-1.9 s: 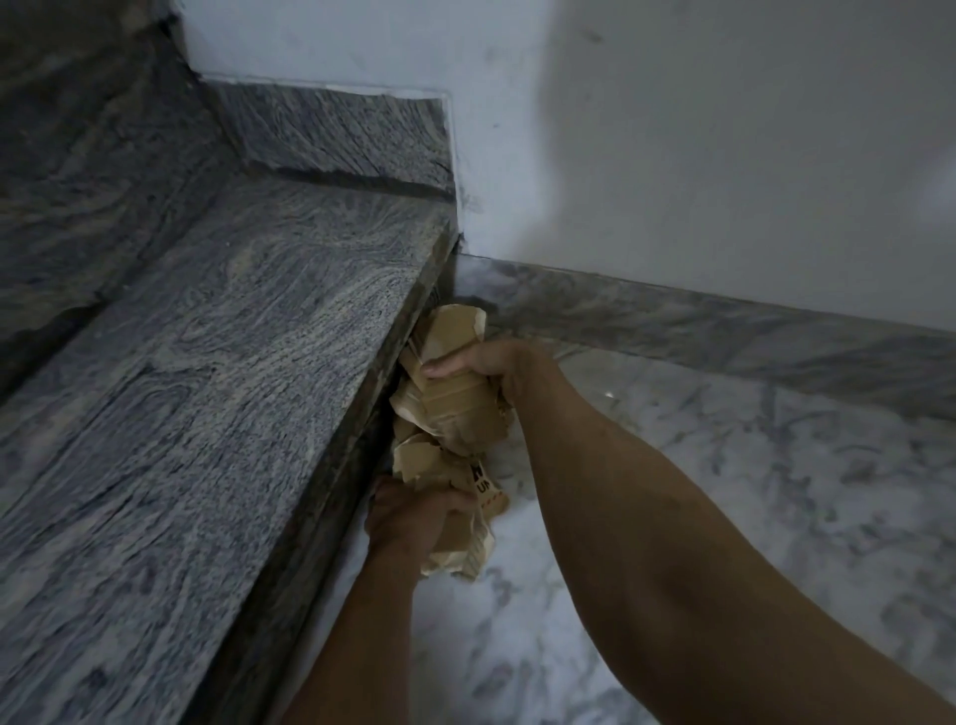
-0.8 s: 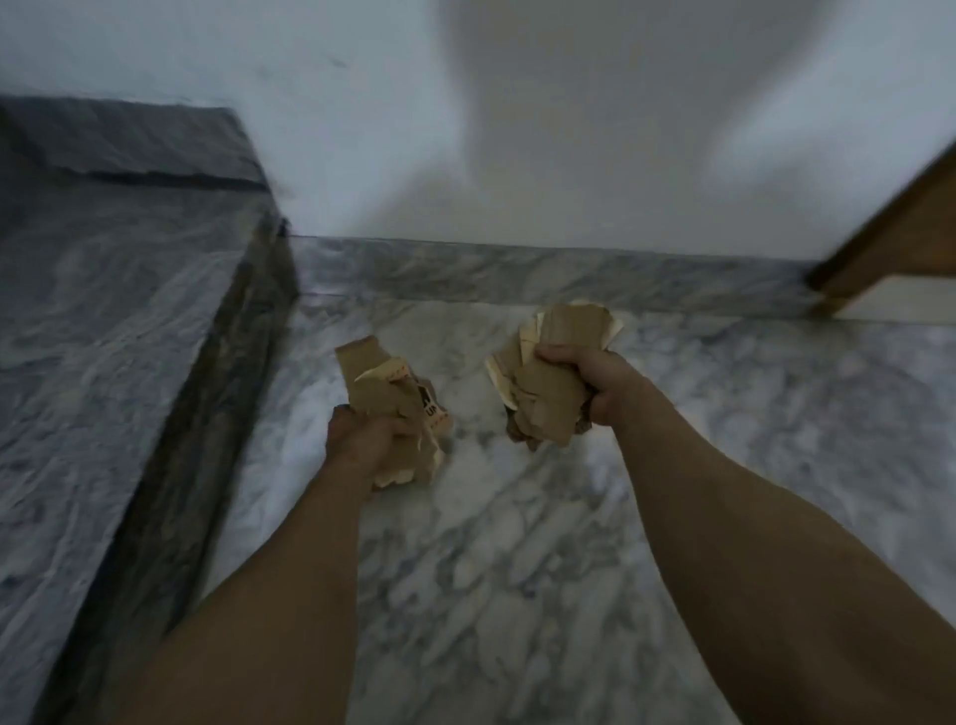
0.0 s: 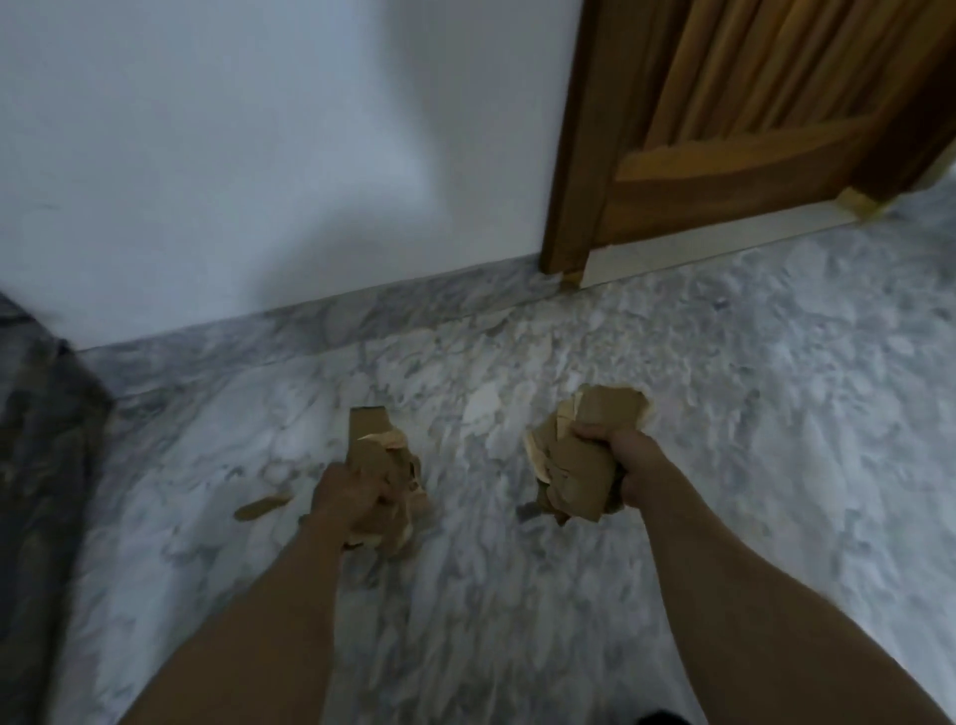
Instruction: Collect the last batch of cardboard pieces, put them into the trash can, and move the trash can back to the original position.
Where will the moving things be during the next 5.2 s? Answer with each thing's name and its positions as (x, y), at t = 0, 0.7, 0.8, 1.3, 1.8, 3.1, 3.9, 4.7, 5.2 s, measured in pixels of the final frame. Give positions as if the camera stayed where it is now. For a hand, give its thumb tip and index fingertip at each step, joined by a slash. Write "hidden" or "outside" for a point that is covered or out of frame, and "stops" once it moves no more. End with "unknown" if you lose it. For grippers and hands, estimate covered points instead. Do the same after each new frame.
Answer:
small bunch of torn cardboard pieces: (384, 478) (315, 482) (313, 486) (312, 490) (317, 496) (852, 240) hidden hidden outside
large bunch of torn cardboard pieces: (583, 453) (481, 481) (479, 484) (470, 476) (468, 475) outside hidden hidden hidden
left hand: (388, 485)/(366, 484) (310, 476)/(283, 493) (320, 492)/(287, 500) (308, 479)/(280, 500) (333, 491)/(290, 504) outside/(833, 265) unknown
right hand: (565, 429)/(584, 438) (460, 465)/(480, 463) (460, 468)/(480, 467) (447, 461)/(467, 458) (444, 457)/(464, 458) outside unknown

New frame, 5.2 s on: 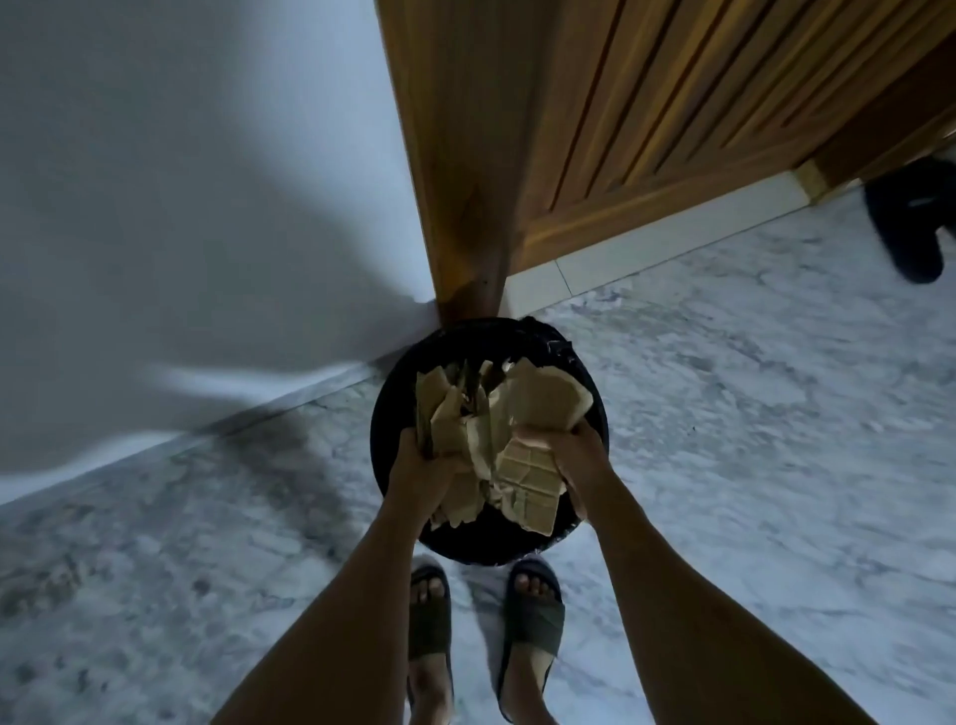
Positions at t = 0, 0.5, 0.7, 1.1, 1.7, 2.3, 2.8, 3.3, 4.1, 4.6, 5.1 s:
pink trash can with black liner: (490, 441) (490, 441) (488, 439) (485, 440) (564, 467) hidden hidden hidden hidden outside outside
left hand: (478, 462)/(440, 442) (429, 417)/(400, 407) (423, 415)/(390, 402) (385, 435)/(378, 427) (421, 441)/(445, 416) unknown
right hand: (506, 433)/(530, 412) (550, 412)/(585, 397) (565, 417)/(593, 401) (592, 453)/(598, 427) (759, 552)/(752, 521) unknown

